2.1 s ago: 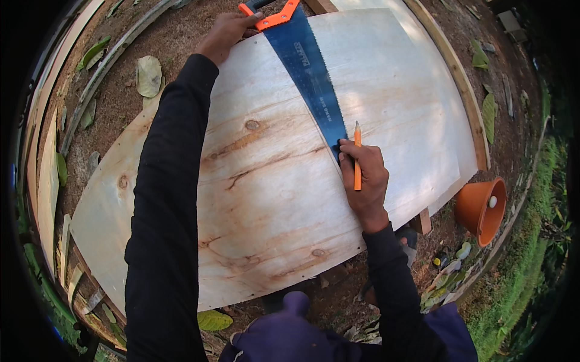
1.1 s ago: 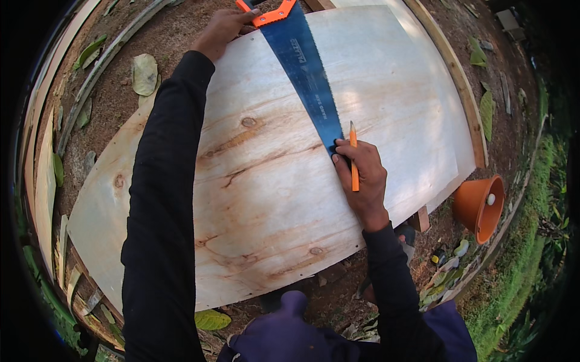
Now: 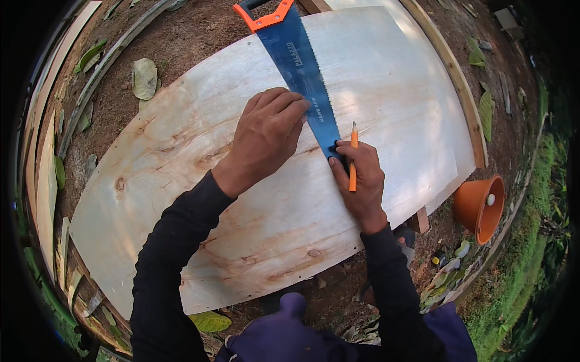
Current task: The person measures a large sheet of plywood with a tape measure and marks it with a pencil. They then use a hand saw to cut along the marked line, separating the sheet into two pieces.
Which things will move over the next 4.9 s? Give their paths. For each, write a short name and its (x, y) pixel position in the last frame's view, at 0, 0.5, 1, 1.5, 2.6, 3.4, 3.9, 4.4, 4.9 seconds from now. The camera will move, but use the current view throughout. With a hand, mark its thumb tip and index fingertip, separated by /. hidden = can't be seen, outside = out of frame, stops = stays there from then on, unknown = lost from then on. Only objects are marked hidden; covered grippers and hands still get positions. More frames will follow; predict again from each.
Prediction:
hand saw with orange handle: (296, 63) (294, 65) (293, 59) (293, 61) (301, 76) (298, 64) (288, 38) (286, 41) (298, 62)
orange carpenter pencil: (353, 157) (362, 157) (315, 131) (310, 128) (272, 34) (326, 138) (282, 58) (286, 65) (338, 144)
left hand: (299, 116)/(302, 100) (331, 173)/(330, 144) (337, 181)/(338, 154) (344, 184)/(340, 153) (346, 180)/(336, 147) (344, 181)/(339, 154) (345, 179)/(334, 145) (346, 179)/(335, 147) (344, 176)/(338, 149)
right hand: (335, 160)/(340, 149) (351, 151)/(350, 141) (308, 129)/(312, 120) (304, 126)/(308, 116) (263, 35)/(269, 31) (319, 133)/(320, 124) (274, 58)/(278, 53) (279, 64)/(284, 58) (331, 140)/(331, 128)

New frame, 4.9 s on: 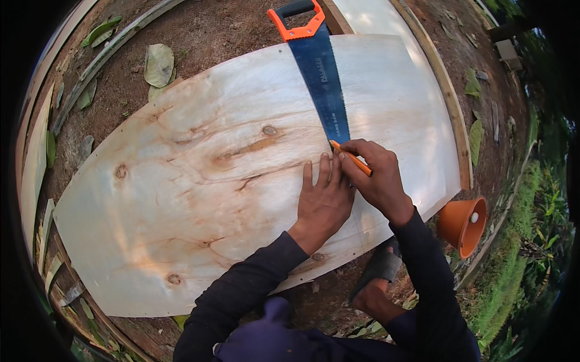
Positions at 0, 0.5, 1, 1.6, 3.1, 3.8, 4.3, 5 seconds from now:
hand saw with orange handle: (320, 77) (315, 76) (282, 74) (455, 110) (385, 160) (332, 151) (331, 146) (334, 144)
orange carpenter pencil: (351, 158) (358, 173) (448, 207) hidden hidden hidden hidden hidden
left hand: (348, 187)/(345, 163) (277, 37)/(246, 33) (252, 1)/(254, 7) unknown
right hand: (345, 154)/(345, 143) (338, 184)/(351, 162) (429, 223)/(442, 202) (530, 218)/(553, 202) (388, 226)/(395, 196) (347, 220)/(357, 190) stops

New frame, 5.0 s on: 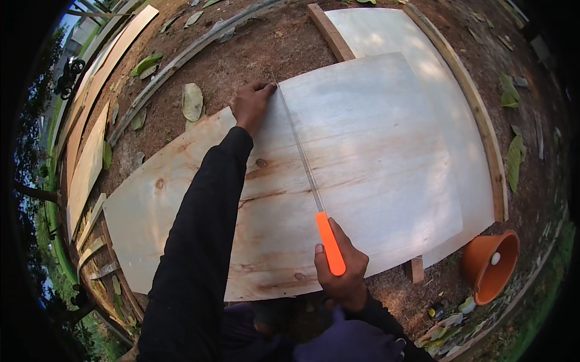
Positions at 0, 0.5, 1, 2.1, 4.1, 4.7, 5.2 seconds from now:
hand saw with orange handle: (310, 176) (307, 173) (301, 158) (298, 118) (280, 102) (291, 145) (290, 103)
left hand: (270, 86)/(268, 88) (272, 84)/(272, 88) (272, 85)/(270, 88) (272, 87)/(269, 99) (272, 103)/(272, 109) stops
right hand: (318, 247)/(330, 217) (317, 241)/(329, 209) (315, 227)/(325, 194) (321, 172)/(325, 142) (293, 167)/(302, 139) (298, 205)/(309, 168) (298, 157)/(304, 134)

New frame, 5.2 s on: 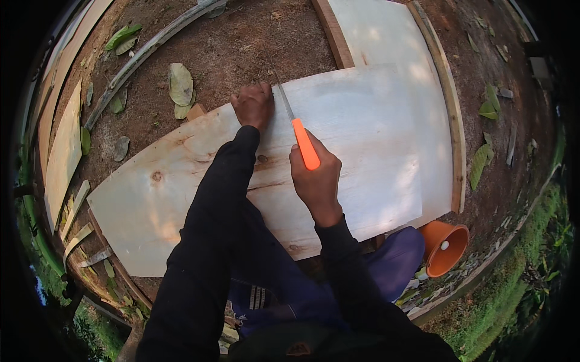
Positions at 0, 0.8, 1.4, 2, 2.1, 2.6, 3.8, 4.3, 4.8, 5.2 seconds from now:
hand saw with orange handle: (292, 115) (286, 103) (305, 177) (290, 110) (302, 163) (307, 176) (302, 161) (291, 114) (299, 161) (301, 169)
right hand: (298, 166)/(303, 144) (294, 154)/(300, 133) (311, 214)/(319, 191) (296, 166)/(302, 146) (311, 208)/(319, 186) (311, 219)/(318, 196) (311, 199)/(317, 178) (298, 168)/(304, 147) (310, 203)/(316, 183) (309, 209)/(315, 189)

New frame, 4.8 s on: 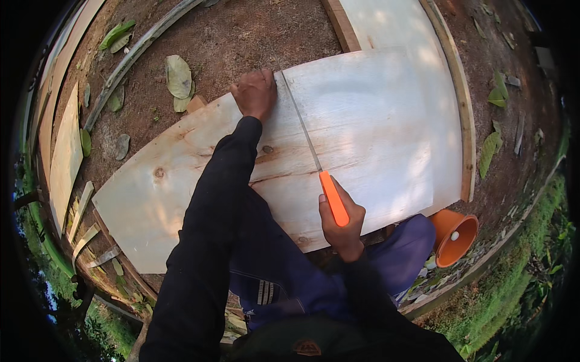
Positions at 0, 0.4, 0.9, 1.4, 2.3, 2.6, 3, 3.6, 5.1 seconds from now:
hand saw with orange handle: (312, 149) (313, 158) (319, 173) (318, 165) (320, 148) (318, 151) (321, 180) (321, 172) (312, 162)
left hand: (267, 78)/(266, 83) (267, 77)/(265, 81) (269, 77)/(268, 81) (269, 75)/(267, 79) (262, 67)/(268, 76) (265, 68)/(268, 69) (274, 115)/(262, 95) (280, 115)/(265, 95) (253, 91)/(237, 87)
right hand: (323, 194)/(330, 173) (322, 200)/(328, 179) (325, 221)/(333, 199) (333, 219)/(340, 194) (335, 225)/(356, 183) (327, 213)/(337, 212) (326, 243)/(336, 254) (330, 231)/(338, 240) (323, 225)/(330, 236)

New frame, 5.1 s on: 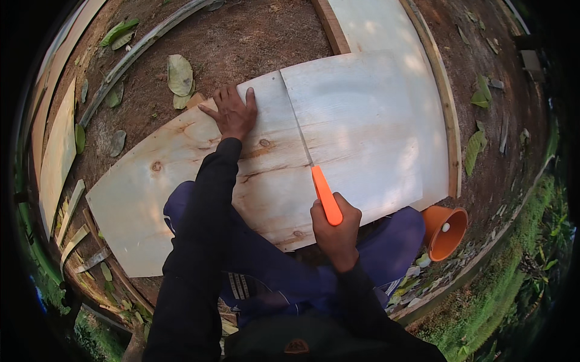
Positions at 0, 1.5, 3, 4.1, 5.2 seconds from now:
hand saw with orange handle: (307, 152) (307, 139) (316, 161) (314, 170) (307, 135)
right hand: (320, 212)/(327, 222) (317, 192)/(325, 202) (326, 199)/(333, 210) (322, 211)/(327, 221) (317, 187)/(324, 197)

